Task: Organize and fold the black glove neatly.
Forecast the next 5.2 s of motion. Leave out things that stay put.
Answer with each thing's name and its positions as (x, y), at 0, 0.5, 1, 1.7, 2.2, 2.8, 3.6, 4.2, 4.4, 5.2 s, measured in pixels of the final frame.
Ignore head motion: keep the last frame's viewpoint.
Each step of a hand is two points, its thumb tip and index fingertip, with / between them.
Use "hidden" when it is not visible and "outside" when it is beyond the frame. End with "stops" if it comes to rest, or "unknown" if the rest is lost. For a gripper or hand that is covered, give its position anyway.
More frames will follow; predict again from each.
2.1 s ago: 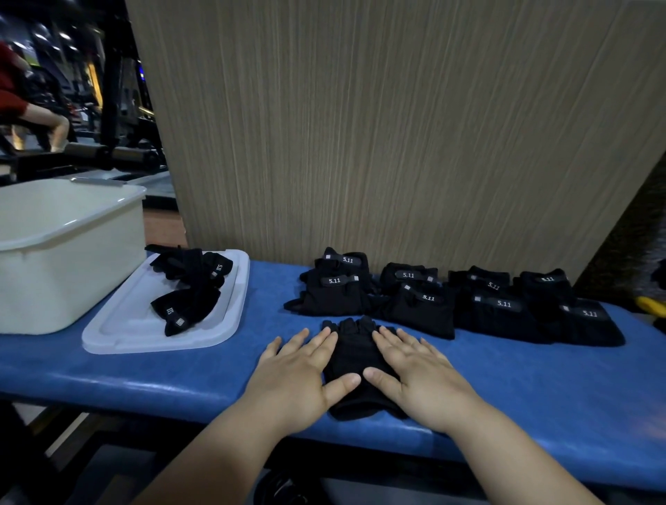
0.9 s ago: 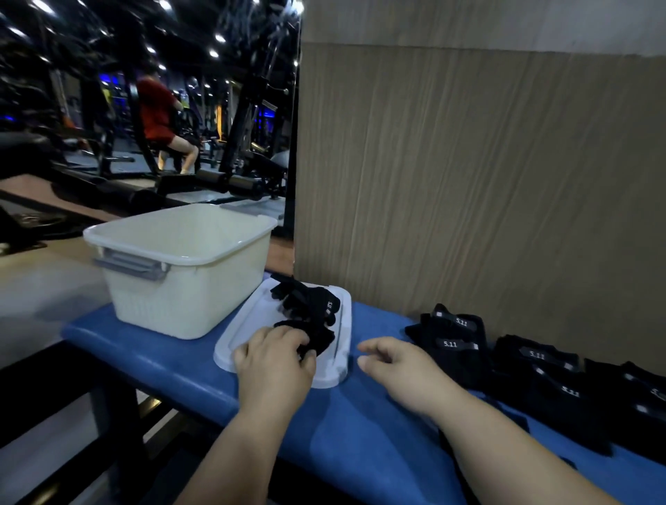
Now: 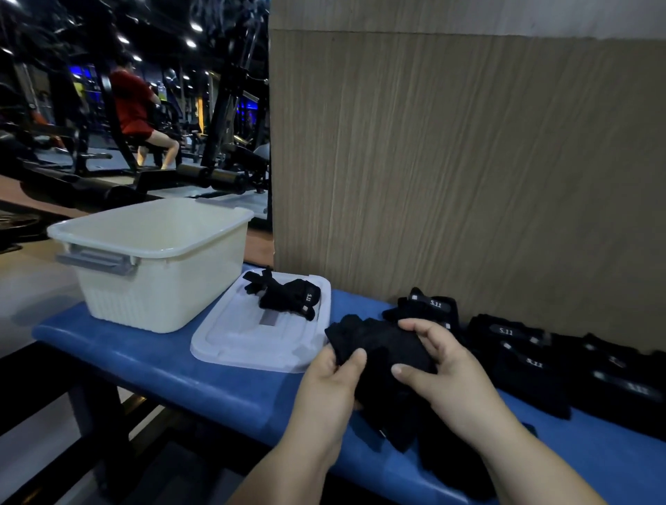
black fingerless 5.11 glove: (383, 373) (434, 391) (483, 382) (488, 441) (480, 412) (489, 425) (483, 441) (485, 438) (485, 434) (491, 447)
black fingerless 5.11 glove: (460, 460) (460, 460) (460, 460) (460, 460) (451, 483) (455, 481) (468, 480) hidden hidden hidden
left hand: (364, 352)/(371, 338) (405, 356)/(426, 355) (449, 361)/(443, 338) (447, 403)/(457, 398) (439, 394)/(432, 371) (436, 411)/(440, 378) (452, 480)/(461, 454) (443, 400)/(435, 403) (444, 394)/(436, 390) (444, 405)/(445, 371)
right hand: (391, 371)/(396, 323) (439, 387)/(436, 382) (501, 419)/(501, 392) (538, 384)/(524, 354) (466, 450)/(449, 417) (500, 477)/(490, 419) outside/(488, 449) (494, 425)/(501, 385) (498, 416)/(505, 395) (491, 433)/(495, 392)

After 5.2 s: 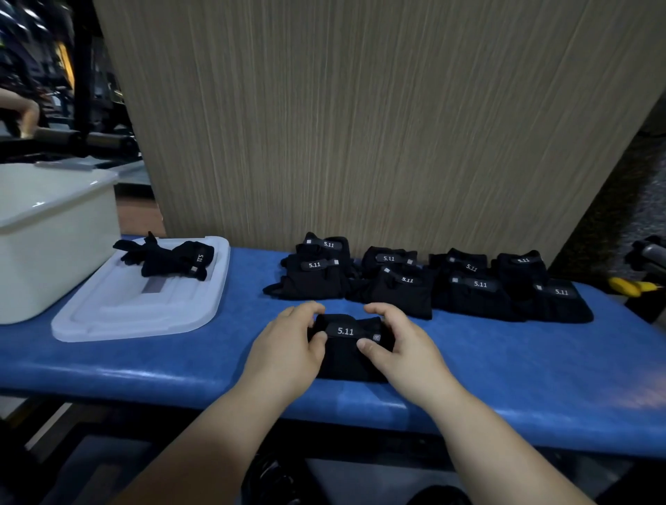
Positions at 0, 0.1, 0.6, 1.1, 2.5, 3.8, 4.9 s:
black fingerless 5.11 glove: (349, 348) (349, 337) (350, 319) (352, 320) (343, 310) stops
black fingerless 5.11 glove: (170, 258) (170, 258) (170, 258) (170, 258) (170, 258) (191, 267) (290, 315)
left hand: (320, 326)/(322, 298) (318, 321)/(322, 288) (338, 317)/(350, 285) (342, 329)/(345, 292) (214, 312)/(193, 289) (171, 280)/(171, 262) (252, 317)/(260, 262)
right hand: (359, 339)/(362, 306) (360, 328)/(365, 299) (360, 318)/(354, 290) (363, 328)/(362, 292) (316, 340)/(313, 341) (199, 273)/(221, 259) (304, 302)/(310, 284)

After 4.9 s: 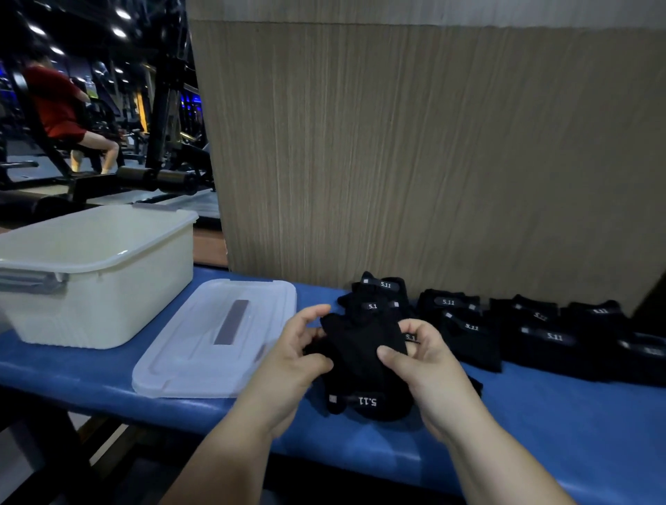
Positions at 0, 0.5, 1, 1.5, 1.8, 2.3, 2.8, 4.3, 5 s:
black fingerless 5.11 glove: (362, 362) (520, 399) (507, 422) (501, 424) (505, 429) (510, 432) (514, 425) (517, 410) (504, 416)
left hand: (327, 363)/(338, 308) (444, 400)/(447, 375) (515, 378)/(491, 367) (483, 393)/(455, 329) (507, 409)/(506, 384) (497, 430)/(507, 427) (482, 449)/(531, 439) (507, 402)/(495, 366) (518, 419)/(527, 383)
right hand: (378, 351)/(384, 333) (550, 376)/(561, 353) (519, 393)/(504, 363) (525, 427)/(513, 396) (525, 433)/(518, 392) outside/(557, 455) (564, 471)/(580, 472) (561, 417)/(562, 428) (540, 430)/(526, 388)

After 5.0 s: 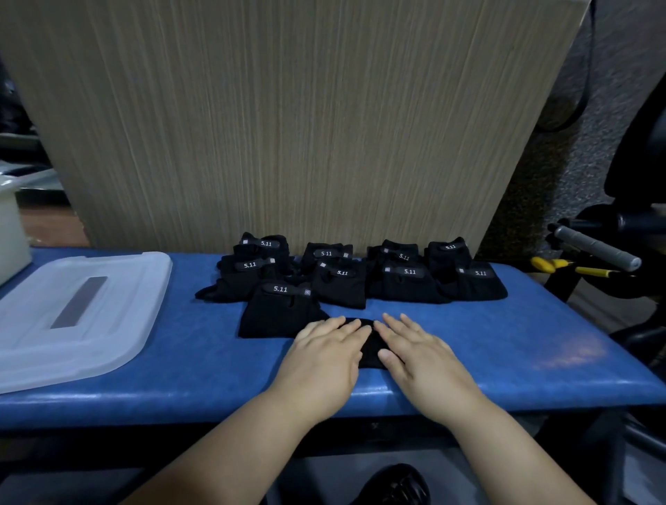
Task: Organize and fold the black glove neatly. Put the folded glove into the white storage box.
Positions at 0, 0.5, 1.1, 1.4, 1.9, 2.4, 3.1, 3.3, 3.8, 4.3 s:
black fingerless 5.11 glove: (370, 344) (370, 344) (397, 320) (400, 322) (411, 319) stops
white plastic storage box: (12, 231) (12, 231) (12, 231) (12, 231) (12, 231) (12, 231) outside outside outside outside
left hand: (361, 340)/(372, 310) (357, 349)/(360, 318) (378, 334)/(379, 306) (381, 336)/(380, 307) (264, 332)/(274, 315) (92, 348)/(98, 314) outside outside outside outside
right hand: (380, 346)/(375, 315) (392, 345)/(385, 312) (417, 323)/(418, 288) (421, 328)/(421, 312) (327, 333)/(318, 329) (125, 344)/(103, 329) (112, 345)/(93, 330) (112, 346)/(94, 330) (113, 351)/(96, 331) (117, 330)/(129, 279)

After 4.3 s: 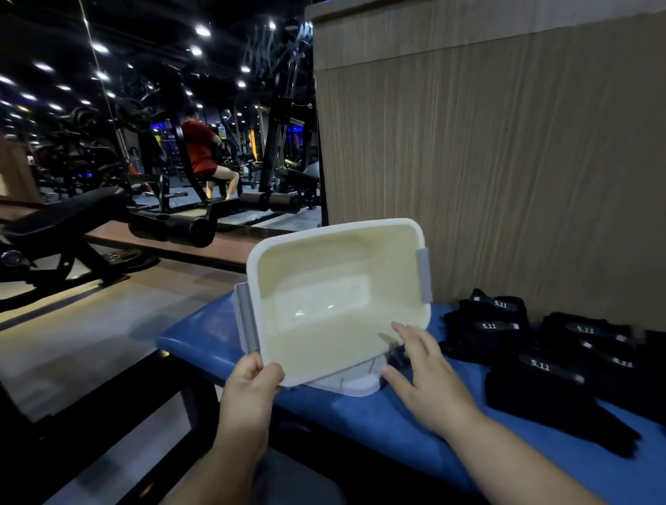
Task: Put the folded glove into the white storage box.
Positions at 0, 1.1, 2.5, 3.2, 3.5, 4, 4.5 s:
black fingerless 5.11 glove: (546, 397) (546, 397) (495, 396) (421, 351) (403, 335) (379, 322) (376, 319)
left hand: (278, 376)/(275, 378) (274, 360)/(272, 363) (468, 382)/(459, 361) (393, 342)/(381, 344) (381, 347)/(375, 317) (368, 344)/(375, 331) (362, 337)/(373, 329)
right hand: (383, 366)/(391, 322) (397, 371)/(395, 338) (488, 389)/(492, 373) (435, 345)/(436, 330) (422, 329)/(420, 321) (379, 323)/(395, 314) (380, 325)/(392, 312)

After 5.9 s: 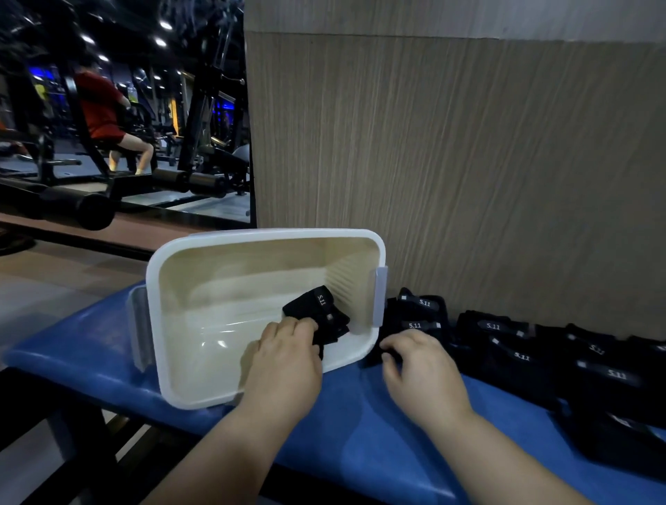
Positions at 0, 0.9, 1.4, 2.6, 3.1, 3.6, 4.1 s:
folded black 5.11 glove: (414, 331) (413, 336) (411, 357) (407, 406) (347, 371) (280, 333) (278, 336)
left hand: (315, 338)/(316, 319) (400, 369)/(388, 323) (404, 377)/(393, 347) (378, 394)/(373, 388) (311, 333)/(286, 312) (267, 333)/(251, 312) (272, 337)/(264, 317)
right hand: (386, 352)/(380, 344) (423, 335)/(424, 324) (417, 357)/(425, 349) (397, 415)/(413, 401) (362, 366)/(371, 355) (282, 336)/(295, 326) (290, 340)/(289, 319)

